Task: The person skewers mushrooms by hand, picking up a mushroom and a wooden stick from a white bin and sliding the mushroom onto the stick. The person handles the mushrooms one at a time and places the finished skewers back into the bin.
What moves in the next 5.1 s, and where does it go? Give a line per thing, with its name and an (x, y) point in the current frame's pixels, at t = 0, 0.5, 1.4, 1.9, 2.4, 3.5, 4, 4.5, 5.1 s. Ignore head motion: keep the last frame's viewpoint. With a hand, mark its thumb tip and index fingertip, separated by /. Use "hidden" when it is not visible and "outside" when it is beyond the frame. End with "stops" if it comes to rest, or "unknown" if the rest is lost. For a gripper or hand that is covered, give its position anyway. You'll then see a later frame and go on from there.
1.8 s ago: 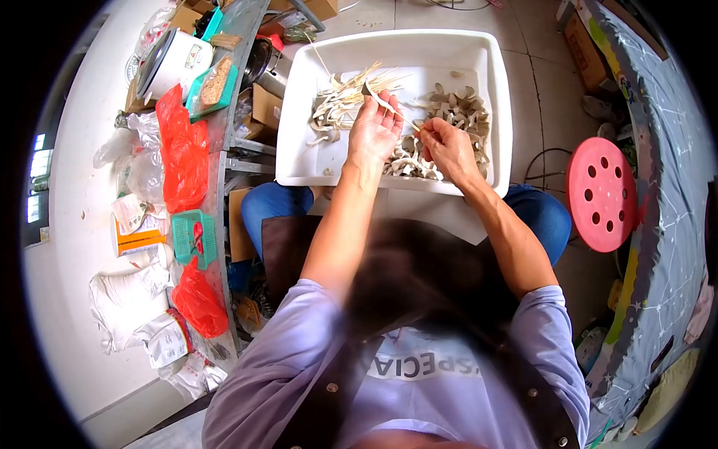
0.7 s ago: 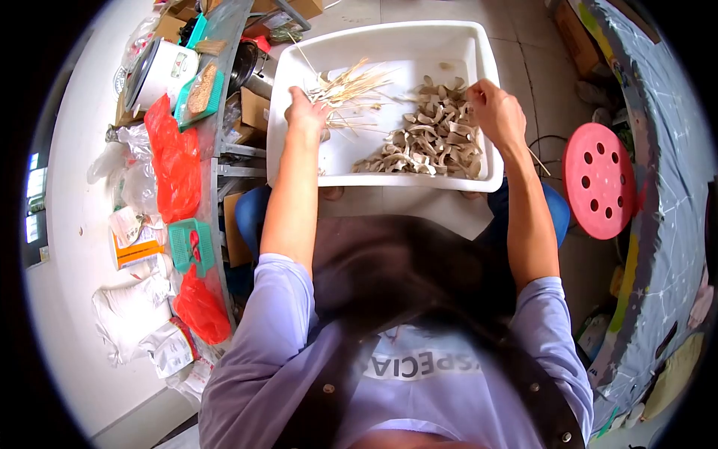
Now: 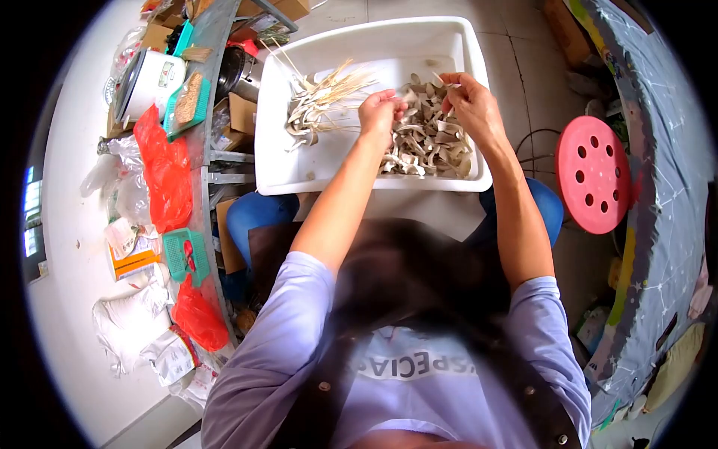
thin wooden skewer: (440, 80) (407, 111) (406, 117) (407, 117) (404, 117) hidden hidden hidden hidden
left hand: (397, 102)/(394, 93) (386, 100)/(389, 98) (389, 99)/(393, 100) (385, 94)/(392, 94) (384, 100)/(384, 100) (403, 113)/(407, 108) (404, 135)/(404, 127) (244, 132)/(250, 126) (222, 121)/(228, 116)
right hand: (452, 89)/(444, 83) (421, 117)/(419, 114) (413, 119)/(416, 119) (413, 117)/(418, 119) (410, 117)/(414, 118) (458, 77)/(455, 74) (440, 87)/(437, 93) (413, 114)/(411, 115) (185, 101)/(182, 99)

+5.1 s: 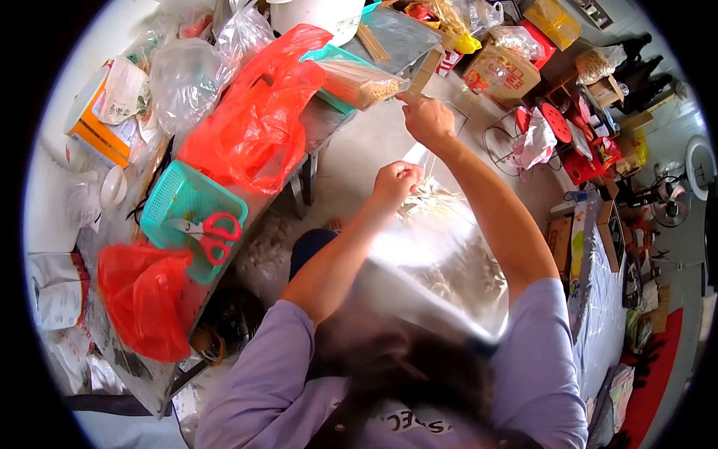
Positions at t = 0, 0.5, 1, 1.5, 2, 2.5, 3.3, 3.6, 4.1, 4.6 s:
bunch of wooden skewers: hidden hidden (372, 81) (395, 93) (386, 85) (443, 147) (458, 282) (525, 304) (550, 297) (545, 277)
thin wooden skewer: hidden hidden hidden hidden hidden hidden hidden hidden (545, 286) (541, 264)
left hand: (417, 171)/(423, 173) (418, 166)/(424, 168) (418, 167)/(424, 167) (409, 167)/(414, 162) (410, 164)/(415, 160) (426, 168)/(431, 170) (450, 228)/(452, 233) (487, 262)/(487, 261) (497, 280)/(495, 278) (477, 282)/(474, 281)
right hand: (407, 107)/(399, 96) (394, 89)/(384, 80) (385, 81)/(384, 81) (400, 100)/(401, 104) (398, 90)/(399, 92) (464, 181)/(459, 182) (464, 302)/(455, 311) (509, 314)/(502, 321) (533, 306)/(528, 301) (533, 282)/(527, 277)

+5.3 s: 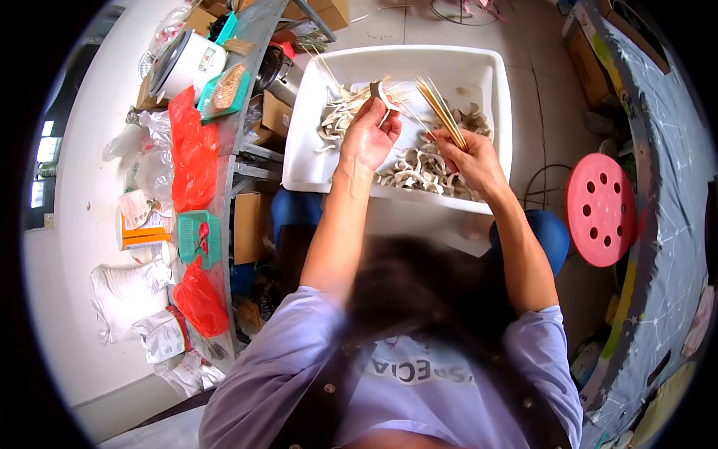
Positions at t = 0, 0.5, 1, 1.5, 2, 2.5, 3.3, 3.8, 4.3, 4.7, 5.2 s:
gray-white oyster mushroom: (381, 95) (370, 95) (368, 92) (365, 98) hidden hidden hidden hidden hidden hidden hidden
gray-white oyster mushroom: hidden hidden hidden hidden hidden hidden (419, 123) (399, 136) (408, 138) (381, 116) (375, 111)
bunch of wooden skewers: (442, 114) (441, 127) (440, 127) (428, 133) (461, 104) (493, 92) (458, 105) (433, 124) (447, 115) (430, 129) (425, 127)
thin wooden skewer: (416, 119) (409, 129) (408, 127) (400, 129) hidden hidden hidden hidden hidden hidden hidden
thin wooden skewer: hidden hidden hidden hidden hidden hidden hidden hidden (436, 127) (414, 137) (410, 137)
left hand: (377, 101)/(381, 96) (367, 102)/(369, 96) (369, 102)/(369, 97) (365, 105)/(369, 100) (366, 109)/(370, 113) (436, 140)/(440, 138) (426, 133)/(428, 128) (421, 131)/(418, 133) (399, 125)/(403, 118) (374, 114)/(369, 104) (366, 111)/(361, 101)
right hand: (439, 142)/(430, 137) (441, 155)/(430, 150) (435, 153)/(426, 149) (426, 155)/(421, 155) (462, 130)/(461, 130) (490, 113)/(482, 112) (461, 129)/(457, 130) (439, 145)/(442, 151) (448, 140)/(452, 145) (439, 154)/(443, 157) (435, 155)/(436, 157)

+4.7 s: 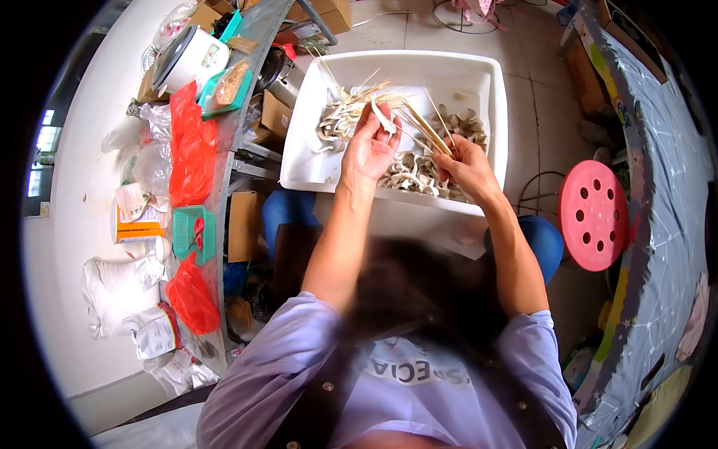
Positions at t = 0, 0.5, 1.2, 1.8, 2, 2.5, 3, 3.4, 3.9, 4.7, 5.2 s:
gray-white oyster mushroom: (381, 117) (376, 112) (386, 113) (337, 100) hidden hidden hidden hidden hidden hidden hidden
gray-white oyster mushroom: hidden hidden hidden hidden hidden hidden (430, 120) (410, 129) (409, 114) (378, 108) (384, 107)
bunch of wooden skewers: (429, 130) (424, 128) (424, 131) (513, 104) (501, 96) (496, 94) (445, 115) (443, 118) (440, 120) (432, 128) (430, 126)
thin wooden skewer: (413, 138) (409, 137) (409, 135) (360, 110) hidden hidden hidden hidden hidden hidden hidden
thin wooden skewer: hidden hidden hidden hidden hidden hidden hidden (429, 135) (429, 133) (410, 132) (412, 130)
left hand: (374, 115)/(370, 105) (367, 111)/(363, 101) (382, 116)/(378, 105) (334, 101)/(341, 104) (367, 103)/(360, 102) (438, 136)/(438, 133) (426, 117)/(427, 119) (415, 122)/(415, 122) (402, 123)/(399, 113) (377, 113)/(378, 106) (386, 116)/(385, 108)
right hand: (436, 155)/(440, 159) (433, 155)/(434, 158) (430, 156)/(432, 158) (498, 119)/(487, 121) (490, 114)/(481, 118) (486, 115)/(484, 117) (446, 141)/(444, 144) (442, 143)/(441, 147) (443, 145)/(444, 149) (438, 149)/(441, 155) (439, 149)/(442, 156)

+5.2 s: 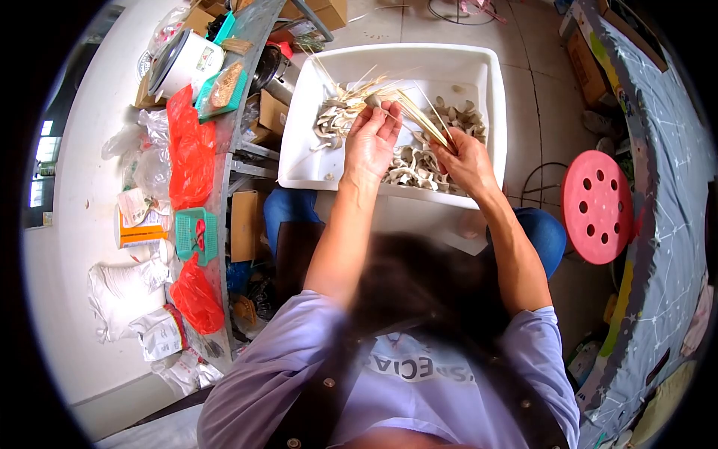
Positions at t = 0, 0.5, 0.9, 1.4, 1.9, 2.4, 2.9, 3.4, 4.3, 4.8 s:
gray-white oyster mushroom: (376, 102) (386, 108) (343, 102) hidden hidden hidden hidden hidden hidden hidden
gray-white oyster mushroom: hidden hidden hidden hidden (415, 113) (405, 114) (389, 113) (384, 109) (395, 111) (336, 93)
bunch of wooden skewers: (424, 120) (425, 121) (512, 91) (485, 88) (451, 102) (431, 116) (440, 110) (431, 123) (430, 119) (513, 93)
thin wooden skewer: (405, 125) (410, 128) (367, 106) hidden hidden hidden hidden hidden hidden hidden
thin wooden skewer: hidden hidden hidden hidden hidden hidden (426, 127) (412, 131) (413, 131) (366, 100)
left hand: (378, 111)/(377, 103) (391, 115)/(390, 109) (347, 99)/(348, 102) (429, 136)/(415, 128) (417, 121)/(420, 112) (420, 119)/(418, 115) (394, 112)/(402, 107) (380, 107)/(388, 100) (395, 112)/(401, 110) (345, 90)/(342, 98)
right hand: (434, 143)/(437, 150) (431, 143)/(441, 150) (495, 107)/(484, 111) (476, 112)/(472, 113) (452, 132)/(452, 131) (440, 142)/(440, 142) (440, 142)/(443, 140) (437, 152)/(439, 150) (431, 148)/(438, 148) (498, 108)/(486, 112)

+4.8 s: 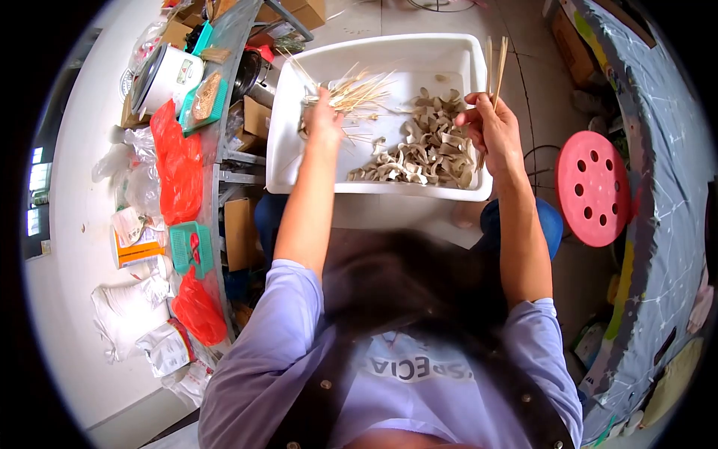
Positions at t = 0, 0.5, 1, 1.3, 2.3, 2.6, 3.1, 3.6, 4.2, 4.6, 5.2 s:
gray-white oyster mushroom: hidden hidden (377, 109) (367, 117) (351, 103) (352, 101) (359, 103) (362, 107) (332, 98) hidden hidden
bunch of wooden skewers: (496, 79) (470, 72) (422, 102) (418, 106) (419, 112) (420, 111) (416, 111) (413, 115) (480, 76) (466, 79) (428, 102)
thin wooden skewer: hidden hidden hidden (401, 116) (397, 128) (397, 127) (393, 126) (393, 126) (359, 100) hidden hidden
left hand: (325, 90)/(323, 99) (408, 116)/(408, 110) (402, 105)/(403, 107) (398, 112)/(394, 117) (358, 109)/(363, 100) (359, 109)/(364, 101) (366, 111)/(371, 106) (367, 110)/(374, 111) (334, 90)/(340, 92) (399, 141)/(400, 139) (388, 107)/(395, 107)
right hand: (481, 95)/(469, 100) (464, 94)/(459, 98) (423, 131)/(421, 133) (420, 135)/(417, 140) (421, 142)/(419, 142) (422, 143)/(421, 142) (415, 140)/(417, 142) (416, 139)/(422, 144) (471, 99)/(457, 100) (459, 104)/(445, 105) (431, 130)/(425, 134)

